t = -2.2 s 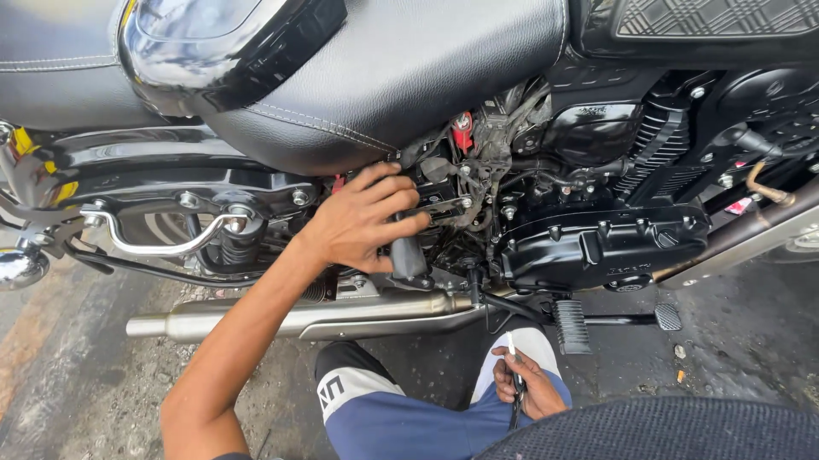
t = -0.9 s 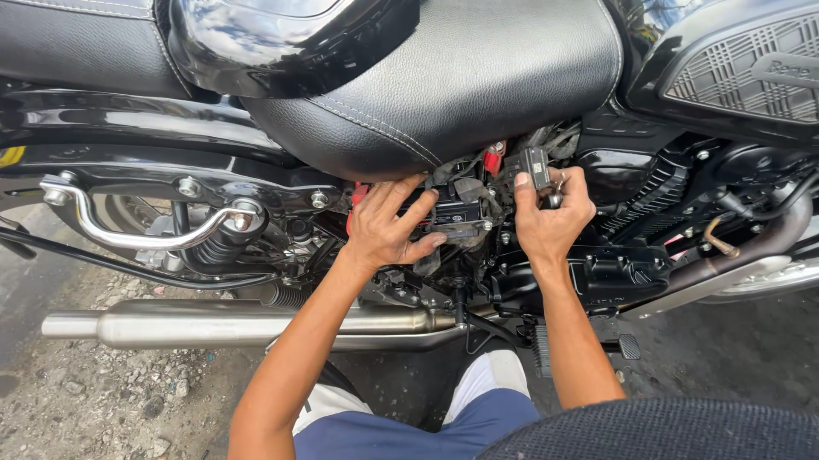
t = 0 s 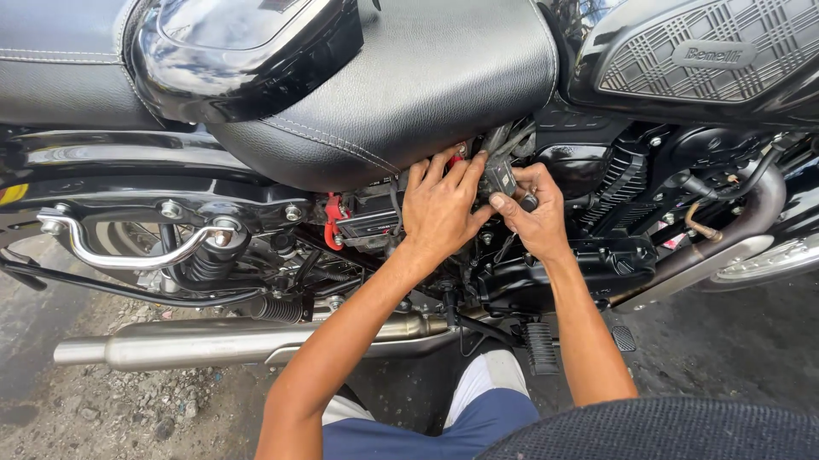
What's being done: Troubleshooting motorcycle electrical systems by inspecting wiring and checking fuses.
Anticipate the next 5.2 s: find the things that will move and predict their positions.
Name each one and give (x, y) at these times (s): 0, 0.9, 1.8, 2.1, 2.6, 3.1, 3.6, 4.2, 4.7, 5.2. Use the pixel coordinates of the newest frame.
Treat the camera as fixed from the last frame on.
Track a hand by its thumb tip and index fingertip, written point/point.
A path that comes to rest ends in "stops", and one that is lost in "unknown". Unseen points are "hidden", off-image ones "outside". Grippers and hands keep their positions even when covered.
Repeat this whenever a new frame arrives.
metal-tipped tool with black handle: (527, 201) hidden hidden hidden hidden (546, 225) (530, 212) (525, 210) (523, 209) (506, 214)
left hand: (487, 207)/(481, 153) (485, 203)/(491, 160) (485, 206)/(502, 156) (504, 197)/(506, 147) (490, 202)/(509, 156) (484, 197)/(512, 162) (490, 207)/(507, 161) (485, 212)/(508, 169) (484, 213)/(509, 173) (488, 210)/(502, 160)
right hand: (501, 195)/(510, 179) (510, 199)/(504, 167) (503, 241)/(501, 241) (475, 254)/(483, 245) (476, 252)/(471, 239) (548, 231)/(547, 222) (534, 216)/(529, 208) (529, 215)/(527, 205) (529, 211)/(524, 201) (514, 216)/(508, 207)

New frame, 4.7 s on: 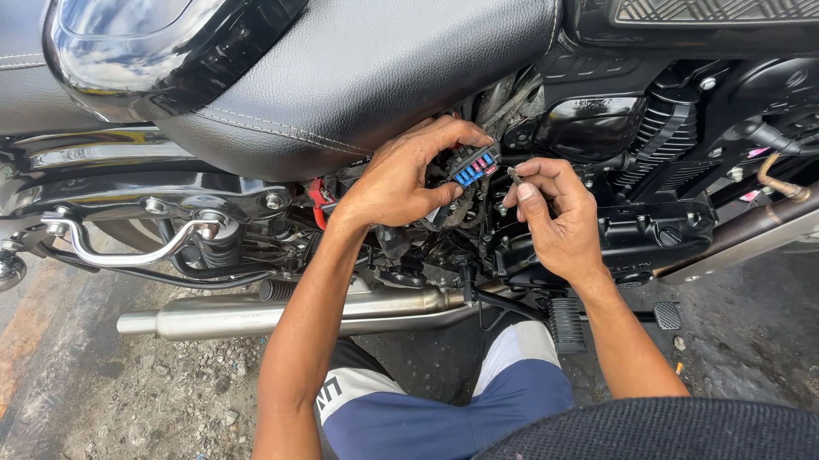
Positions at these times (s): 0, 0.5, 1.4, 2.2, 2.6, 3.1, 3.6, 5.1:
metal-tipped tool with black handle: (517, 181) (496, 189) (466, 223) stops
left hand: (461, 192)/(487, 144) (466, 188)/(481, 127) (446, 176)/(477, 137) (444, 182)/(476, 138) unknown
right hand: (524, 184)/(519, 172) (504, 191)/(497, 181) (430, 228)/(434, 217) stops

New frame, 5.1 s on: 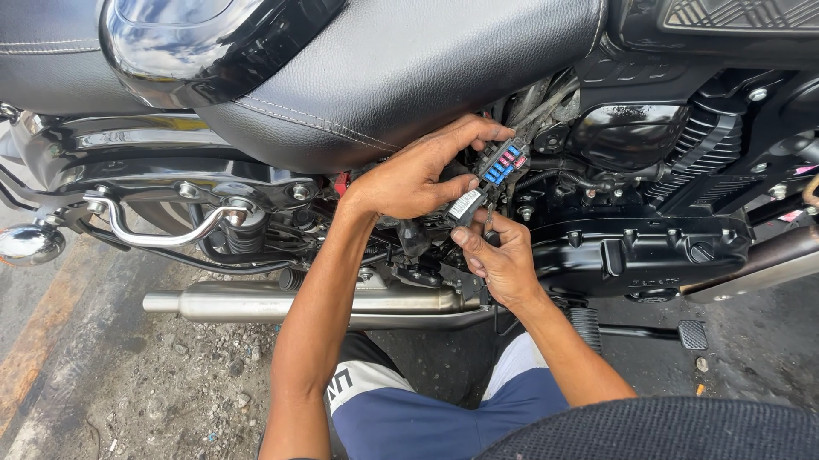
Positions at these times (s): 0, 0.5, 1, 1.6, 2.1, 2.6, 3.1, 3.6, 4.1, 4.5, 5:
metal-tipped tool with black handle: (489, 227) (489, 229) (488, 228) (491, 231) (506, 239) (535, 235) (519, 206) (537, 197) (525, 196) (514, 199) (583, 220)
right hand: (457, 232)/(459, 216) (457, 232)/(458, 213) (458, 234)/(458, 214) (459, 233)/(459, 213) (471, 237)/(472, 222) (526, 221)/(527, 201) (519, 203)/(511, 193) (521, 200)/(513, 190) (521, 200)/(519, 187) (513, 203)/(512, 189) (577, 219)/(574, 202)

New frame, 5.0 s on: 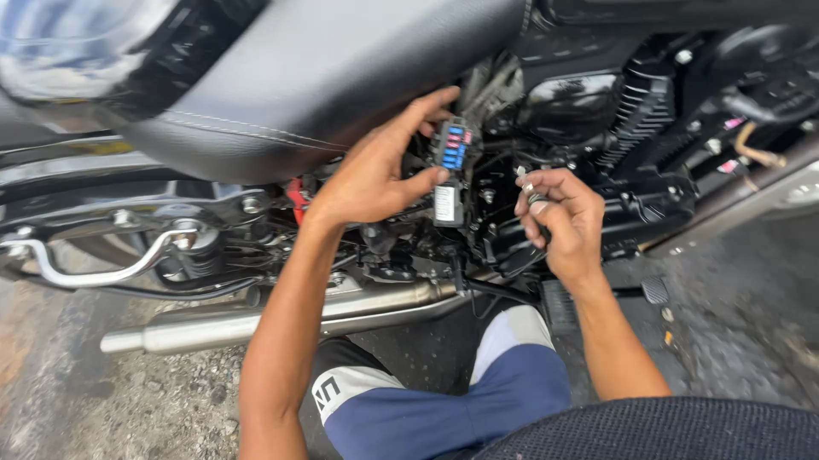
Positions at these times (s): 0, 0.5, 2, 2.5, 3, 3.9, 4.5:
metal-tipped tool with black handle: (532, 198) (585, 173) (568, 176) (569, 177) (614, 188) stops
right hand: (534, 196)/(529, 179) (595, 187)/(575, 178) (568, 197)/(558, 181) (563, 196)/(554, 181) (551, 195)/(543, 180) (478, 180)/(478, 179) (473, 171)/(471, 170)

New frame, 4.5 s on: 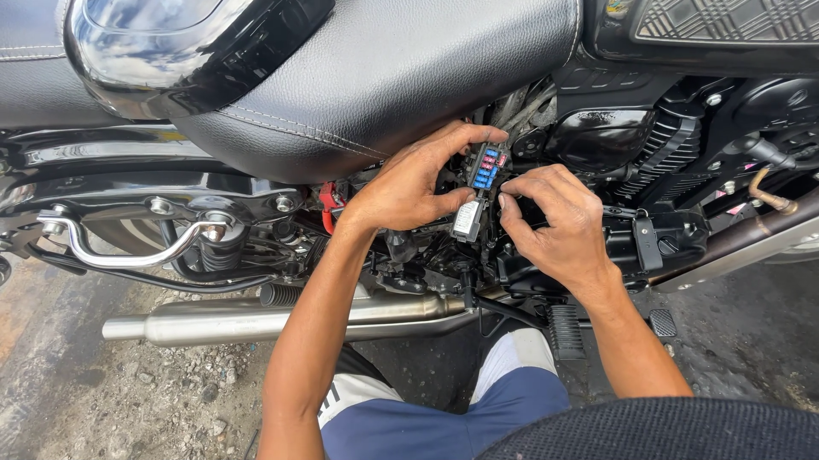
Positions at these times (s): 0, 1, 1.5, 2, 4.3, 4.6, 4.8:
black fuse box with hinged lid: (484, 172) (490, 182) (501, 165) (510, 151) hidden (483, 161) (502, 166)
left hand: (471, 197)/(506, 133) (485, 205)/(498, 143) (506, 180)/(486, 125) (508, 172)/(477, 132) unknown
right hand: (505, 190)/(503, 189) (502, 179)/(499, 183) (514, 163)/(509, 163) (525, 152)/(532, 149) unknown

